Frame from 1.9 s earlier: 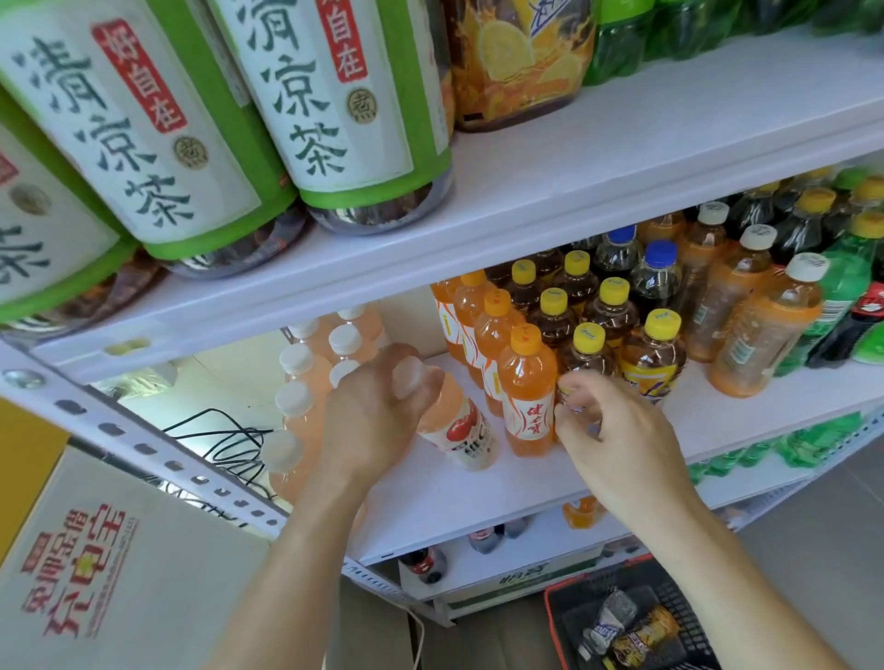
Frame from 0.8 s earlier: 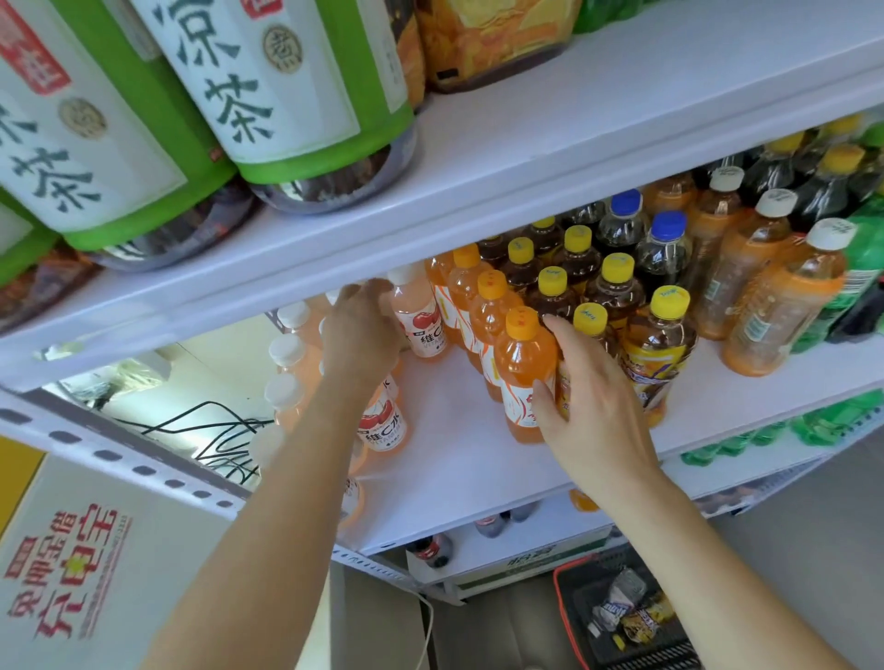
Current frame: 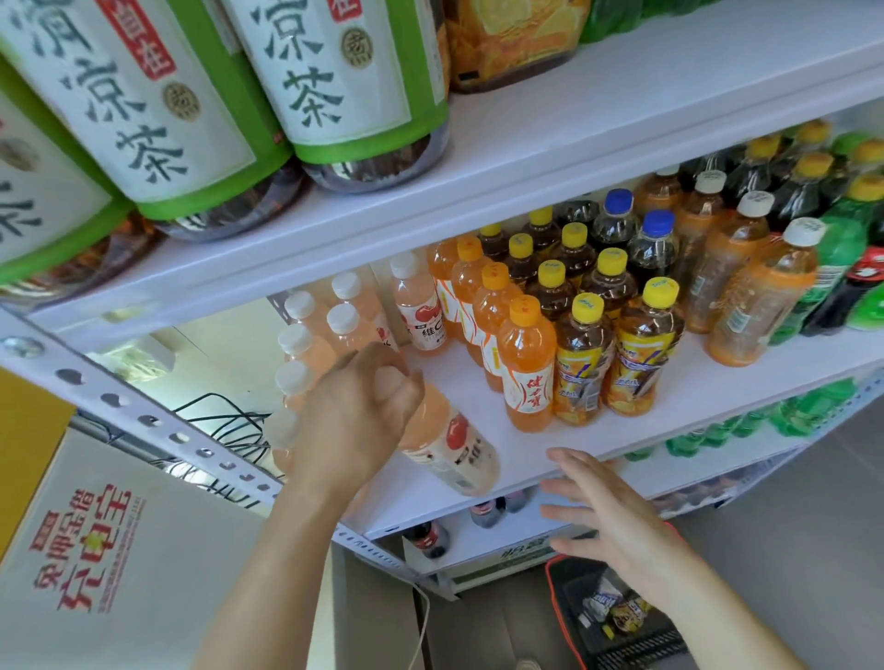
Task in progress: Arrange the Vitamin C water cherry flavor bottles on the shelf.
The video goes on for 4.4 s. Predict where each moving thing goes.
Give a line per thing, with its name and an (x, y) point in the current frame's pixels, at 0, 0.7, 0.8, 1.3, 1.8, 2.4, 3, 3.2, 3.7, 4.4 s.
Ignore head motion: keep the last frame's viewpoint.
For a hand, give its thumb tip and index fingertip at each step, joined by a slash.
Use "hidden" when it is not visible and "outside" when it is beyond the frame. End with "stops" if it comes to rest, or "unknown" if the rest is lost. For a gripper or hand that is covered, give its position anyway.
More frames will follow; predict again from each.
pink cherry Vitamin C water bottle: (442, 435) (524, 430) (525, 426) (517, 416) (519, 422) (521, 459) (512, 446) (517, 419) (493, 426) (436, 344)
left hand: (417, 374)/(409, 372) (407, 346)/(430, 377) (412, 344)/(430, 366) (394, 335)/(425, 373) (383, 342)/(416, 350) (406, 360)/(446, 383) (419, 373)/(439, 396) (444, 406)/(439, 385) (400, 387)/(417, 394) (428, 317)/(411, 301)
right hand: (554, 452)/(538, 452) (615, 472)/(594, 410) (622, 452)/(599, 399) (610, 470)/(604, 379) (624, 419)/(588, 391) (606, 430)/(552, 423) (575, 471)/(564, 403) (579, 464)/(602, 359) (562, 466)/(571, 401) (528, 370)/(534, 303)

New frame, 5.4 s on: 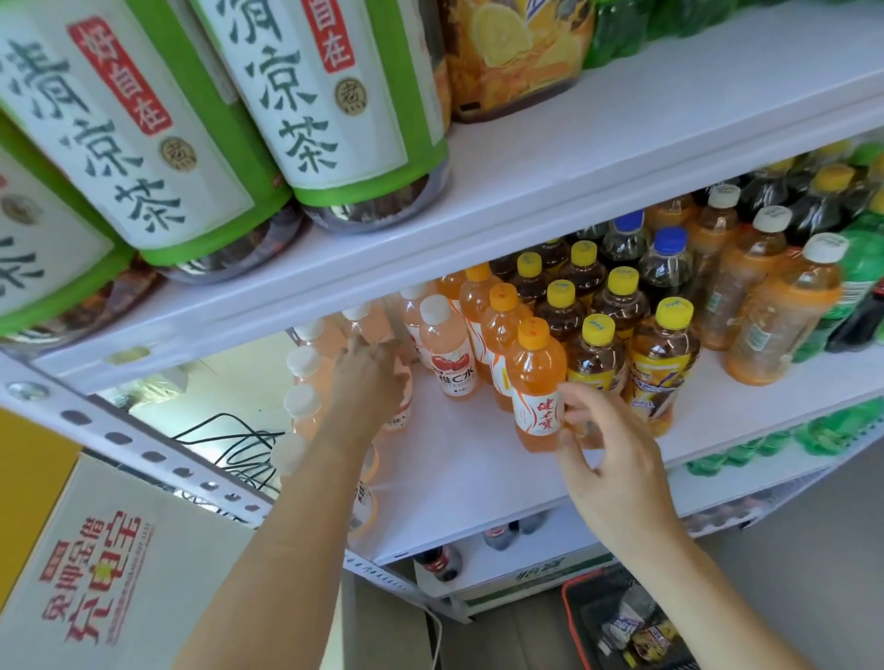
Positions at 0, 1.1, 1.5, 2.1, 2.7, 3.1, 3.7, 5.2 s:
pink cherry Vitamin C water bottle: (391, 394) outside outside (686, 460) (603, 452) (530, 440) (479, 379) (490, 387)
pink cherry Vitamin C water bottle: (367, 323) (367, 323) (367, 323) (367, 323) (367, 323) (367, 323) (367, 323) (511, 480)
left hand: (400, 367)/(403, 348) (496, 405)/(523, 461) (532, 419)/(530, 412) (476, 404)/(487, 418) (445, 425)/(442, 422) (428, 385)/(417, 402) (478, 337)/(450, 317) (396, 422)/(415, 438)
right hand: (561, 437)/(557, 390) (768, 506)/(670, 451) (846, 427)/(708, 435) (685, 450)/(654, 435) (655, 399)/(592, 478) (593, 453)/(582, 414) (559, 415)/(542, 349) (618, 490)/(569, 483)

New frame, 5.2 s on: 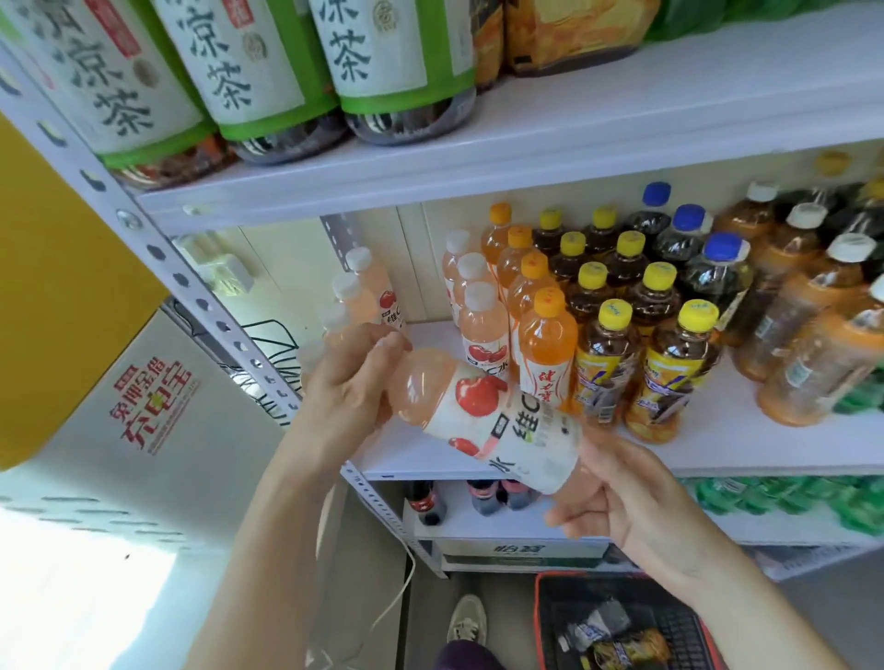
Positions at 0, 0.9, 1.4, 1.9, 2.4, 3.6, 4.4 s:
pink cherry Vitamin C water bottle: (486, 420) (511, 431) (505, 434) (496, 417) (495, 378) (492, 340) (492, 340)
pink cherry Vitamin C water bottle: (314, 367) (314, 367) (314, 367) (314, 367) (314, 367) (455, 415) (499, 400)
left hand: (395, 335)/(409, 355) (405, 359)/(423, 344) (414, 339)/(419, 376) (433, 335)/(425, 350) (509, 343)/(489, 315) (359, 340)/(371, 364) (387, 315)/(408, 339)
right hand: (568, 440)/(537, 437) (630, 415)/(549, 453) (581, 458)/(558, 423) (570, 445)/(556, 419) (567, 461)/(558, 442) (499, 489)/(501, 400) (619, 384)/(545, 420)

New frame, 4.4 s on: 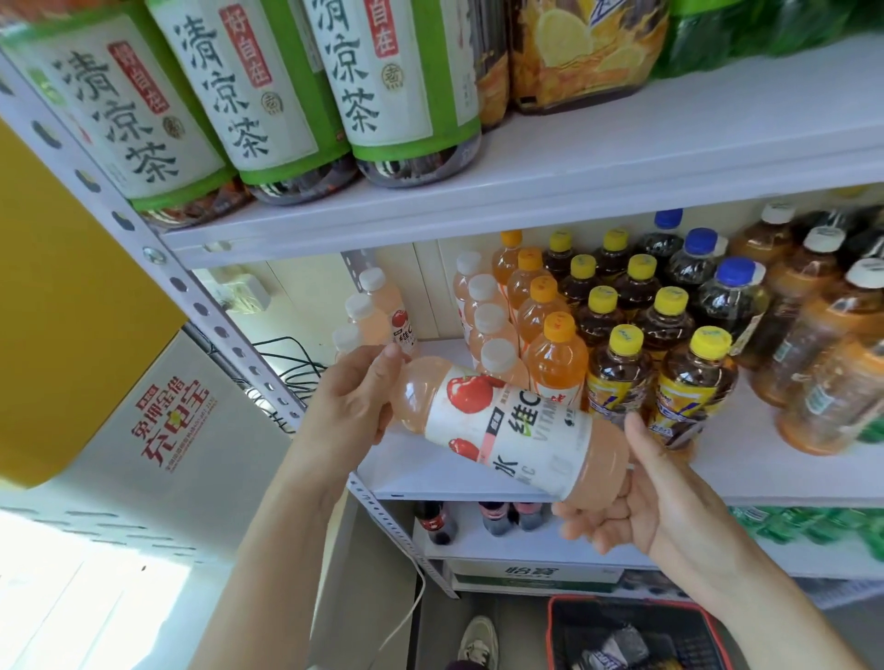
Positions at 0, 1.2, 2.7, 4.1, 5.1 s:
pink cherry Vitamin C water bottle: (504, 431) (515, 425) (439, 317) (435, 305) (435, 305)
pink cherry Vitamin C water bottle: (349, 344) (349, 344) hidden (473, 448) (504, 437)
left hand: (395, 344)/(416, 365) (423, 393)/(436, 370) (431, 291)/(428, 275) (416, 346)/(406, 365) (386, 348)/(405, 366)
right hand: (625, 418)/(552, 450) (605, 420)/(563, 415) (557, 389)/(565, 323) (550, 434)/(511, 451) (600, 433)/(549, 433)

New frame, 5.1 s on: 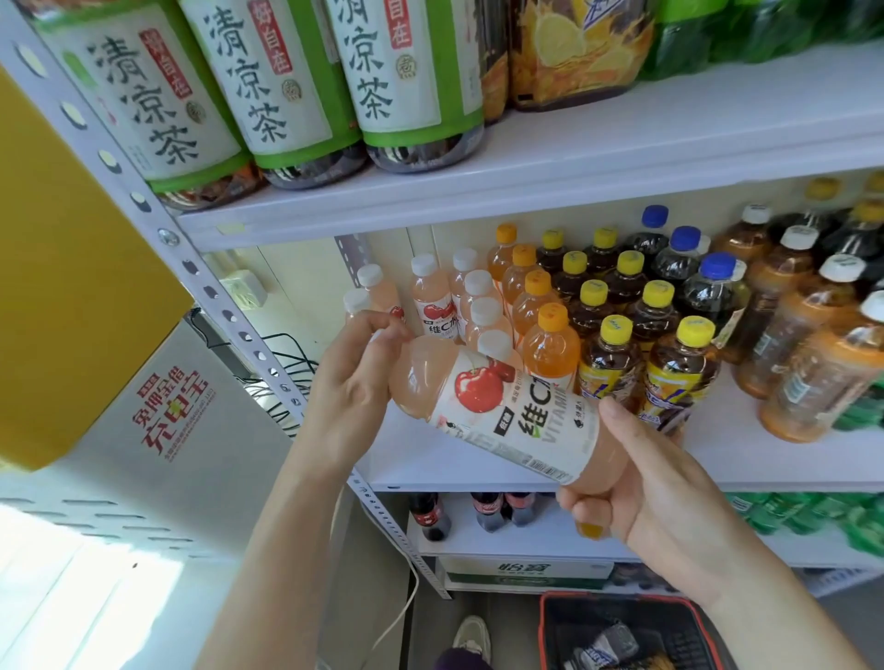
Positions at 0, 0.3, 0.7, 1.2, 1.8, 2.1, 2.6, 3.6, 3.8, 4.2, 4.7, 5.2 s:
pink cherry Vitamin C water bottle: (504, 412) (498, 420) (490, 411) (486, 416) (421, 389) (430, 347) (444, 329) (443, 318) stops
pink cherry Vitamin C water bottle: (360, 307) (360, 307) (360, 307) (360, 307) (360, 307) (360, 307) (360, 307) (491, 444) (514, 437) (556, 432) (550, 427) (550, 425)
left hand: (391, 330)/(409, 349) (396, 330)/(407, 373) (373, 339)/(396, 350) (383, 342)/(402, 368) (416, 331)/(392, 328) (434, 292)/(409, 294) (438, 281)/(432, 275) (403, 361)/(405, 391) (385, 357)/(407, 394) (433, 379)/(446, 375) (428, 364)/(450, 387) (418, 355)/(437, 388)
right hand: (594, 408)/(546, 412) (574, 456)/(564, 392) (583, 407)/(540, 398) (547, 485)/(556, 404) (534, 425)/(525, 380) (507, 404)/(493, 357) (494, 396)/(488, 339) (549, 462)/(524, 424) (584, 505)/(567, 405) (683, 418)/(596, 432) (630, 476)/(611, 392) (669, 446)/(591, 391)

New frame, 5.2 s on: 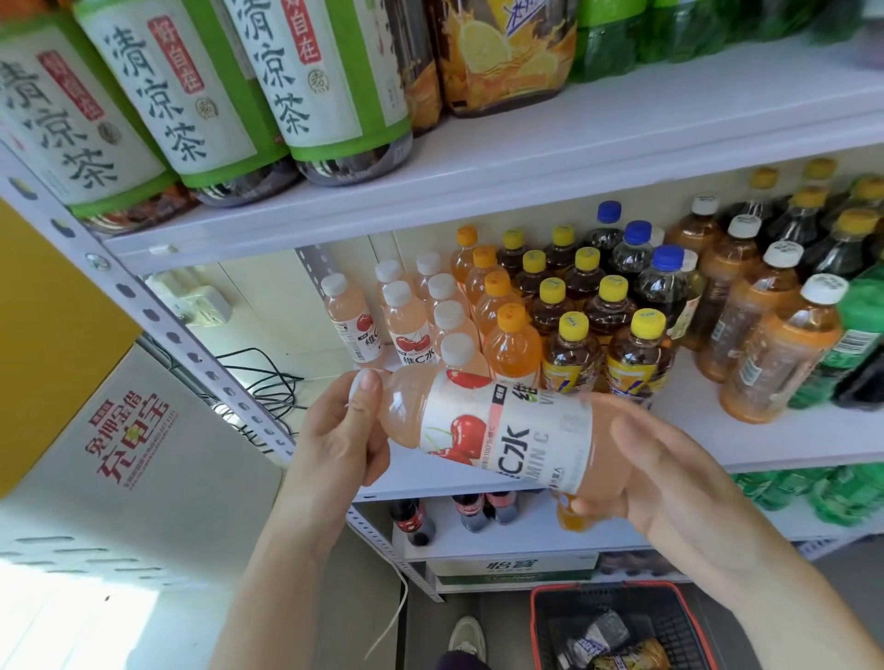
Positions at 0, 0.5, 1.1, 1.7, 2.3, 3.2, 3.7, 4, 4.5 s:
pink cherry Vitamin C water bottle: (497, 428) (516, 423) (492, 427) (463, 427) (422, 437) (401, 375) (410, 351) stops
pink cherry Vitamin C water bottle: (352, 319) (352, 319) (352, 319) (352, 319) (352, 319) (352, 319) (352, 319) (367, 329) (371, 367)
left hand: (367, 365)/(395, 396) (398, 402)/(408, 366) (378, 336)/(398, 376) (366, 348)/(384, 378) (370, 426)/(376, 442) (395, 321)/(374, 329) (379, 292)/(373, 293) (357, 309)/(349, 287) (367, 332)/(347, 329)
right hand: (604, 443)/(543, 390) (632, 385)/(556, 424) (586, 460)/(548, 416) (545, 456)/(519, 410) (447, 482)/(440, 375) (470, 412)/(462, 360) (460, 394)/(451, 343) (460, 394)/(454, 338) (479, 400)/(475, 349)

